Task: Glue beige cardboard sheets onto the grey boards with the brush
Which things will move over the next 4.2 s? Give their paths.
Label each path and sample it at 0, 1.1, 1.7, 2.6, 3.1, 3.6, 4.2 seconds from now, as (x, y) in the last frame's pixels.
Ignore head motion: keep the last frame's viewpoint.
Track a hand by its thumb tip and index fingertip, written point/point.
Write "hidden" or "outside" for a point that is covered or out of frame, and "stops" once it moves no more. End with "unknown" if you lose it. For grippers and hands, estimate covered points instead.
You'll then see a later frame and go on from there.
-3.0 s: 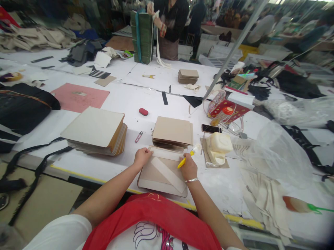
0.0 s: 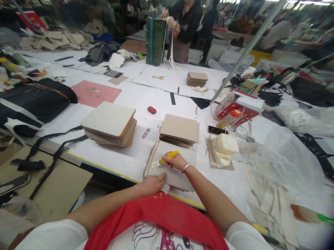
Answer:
yellow glue brush: (168, 157) (199, 156) (195, 200) (202, 137) (208, 134) (205, 149) (201, 172)
white fabric strip: (165, 187) (167, 184) (167, 184) (169, 130) (169, 129) (156, 149) (134, 184)
beige cardboard sheet: (179, 128) (179, 128) (179, 128) (183, 128) (183, 125) (179, 139) (172, 164)
left hand: (160, 185)/(167, 179) (162, 188)/(167, 177) (165, 188)/(167, 177) (167, 136)/(169, 129) (166, 131)/(166, 129) unknown
right hand: (163, 157)/(163, 159) (196, 152)/(194, 156) (192, 197)/(189, 190) (201, 140)/(201, 135) (205, 134)/(206, 131) unknown

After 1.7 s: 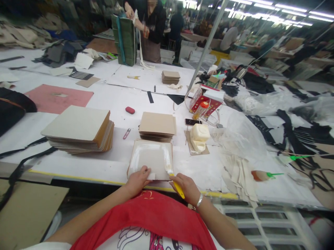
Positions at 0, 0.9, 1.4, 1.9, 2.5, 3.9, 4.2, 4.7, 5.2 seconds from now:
yellow glue brush: (175, 184) (177, 128) (182, 124) (180, 138) (178, 158) (174, 158) (174, 158) (176, 155) (149, 141)
white fabric strip: (151, 176) (147, 126) (146, 125) (135, 145) (115, 184) (122, 176) (120, 177) (116, 180) (143, 163)
beige cardboard sheet: (157, 124) (160, 122) (159, 119) (156, 133) (151, 156) (152, 156) (152, 155) (151, 157) (149, 156)
left hand: (150, 181)/(151, 170) (146, 132)/(147, 125) (144, 127)/(144, 126) unknown
right hand: (173, 182)/(170, 177) (177, 131)/(176, 126) (179, 124)/(180, 122) unknown

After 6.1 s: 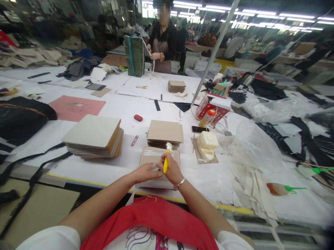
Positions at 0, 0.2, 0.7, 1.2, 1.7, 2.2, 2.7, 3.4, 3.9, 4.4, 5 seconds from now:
yellow glue brush: (166, 160) (176, 161) (181, 156) (178, 155) (188, 155) (177, 156) (174, 167) (222, 157) (212, 161) (206, 140) (166, 119)
white fabric strip: (155, 167) (157, 167) (160, 155) (161, 152) (158, 152) (158, 152) hidden hidden hidden hidden hidden
grey board: (93, 131) (93, 131) (93, 131) (93, 131) (93, 131) (91, 134) (152, 160) (161, 169) stops
left hand: (162, 173)/(161, 172) (155, 169)/(153, 173) (147, 154)/(145, 156) (148, 149)/(145, 151) (133, 146)/(131, 142) (99, 154)/(102, 150) (157, 185)/(160, 177) (153, 188)/(160, 179) (156, 186)/(160, 174) (170, 150)/(172, 143) (172, 148)/(171, 139)
right hand: (160, 164)/(162, 159) (169, 161)/(171, 158) (176, 154)/(179, 153) (174, 154)/(177, 152) (181, 155)/(186, 151) (171, 154)/(175, 150) (168, 168)/(169, 165) (219, 152)/(219, 154) (216, 157)/(218, 155) (204, 137)/(202, 140) (163, 118)/(163, 120)

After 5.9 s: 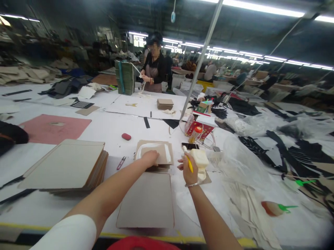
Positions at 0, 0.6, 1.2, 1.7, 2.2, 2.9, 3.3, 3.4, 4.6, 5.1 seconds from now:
yellow glue brush: (188, 161) (165, 161) (175, 165) (178, 205) (171, 200) (170, 198) (169, 197) (169, 198) (205, 200) (238, 214)
beige cardboard sheet: (154, 152) (146, 137) (147, 145) (149, 197) (146, 193) (145, 194) (147, 192) (147, 193) (147, 198) (147, 198)
left hand: (157, 165)/(157, 158) (141, 143)/(143, 141) (133, 159)/(130, 155) (124, 209)/(122, 216) (123, 203)/(119, 211) (125, 202)/(120, 210) (123, 199)/(121, 198) (125, 202)/(121, 206) unknown
right hand: (186, 158)/(185, 154) (165, 161)/(164, 160) (168, 161)/(172, 161) (173, 201)/(175, 200) (168, 197)/(170, 196) (168, 197)/(170, 195) (167, 197)/(169, 194) (166, 197)/(169, 194) (202, 197)/(199, 193) (238, 218)/(235, 213)

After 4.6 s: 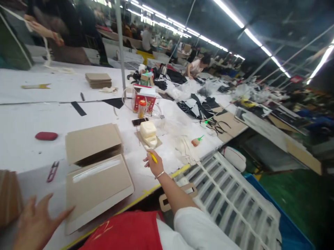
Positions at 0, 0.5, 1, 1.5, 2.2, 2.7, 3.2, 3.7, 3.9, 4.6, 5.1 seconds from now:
yellow glue brush: (152, 156) (178, 154) (161, 158) (129, 165) (117, 156) (115, 157) (114, 151) (79, 180) (116, 174) (77, 139) (109, 117)
white fabric strip: hidden hidden (152, 155) (102, 178) (91, 166) (89, 168) (82, 169) hidden hidden hidden hidden
grey board: outside outside outside outside outside outside outside (37, 204) (88, 187) (100, 188) (100, 188)
right hand: (148, 155)/(147, 154) (178, 155)/(176, 154) (157, 158)/(157, 156) (123, 169)/(124, 166) (112, 158)/(114, 154) (112, 158)/(115, 153) (102, 157)/(111, 148) (66, 190)/(73, 181) (110, 178)/(111, 174) (69, 132)/(75, 139) (102, 115)/(104, 120)

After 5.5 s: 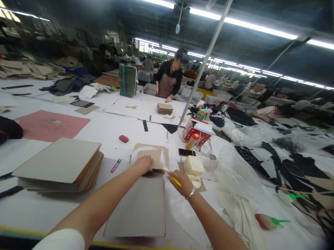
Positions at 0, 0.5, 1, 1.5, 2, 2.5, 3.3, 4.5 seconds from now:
yellow glue brush: (173, 178) (167, 175) (173, 187) (168, 208) (165, 202) (164, 198) stops
beige cardboard sheet: (150, 156) (141, 148) (142, 174) (138, 202) (138, 198) stops
left hand: (151, 169)/(151, 165) (139, 163)/(138, 159) (121, 185)/(123, 180) (112, 205)/(111, 209) (114, 202)/(113, 206) (115, 202)/(113, 205) (112, 200)/(110, 202) (115, 202)/(111, 206)
right hand: (170, 177)/(168, 173) (163, 173)/(165, 171) (164, 186)/(170, 184) (161, 205)/(164, 205) (161, 200)/(163, 199) (161, 199)/(163, 197) stops

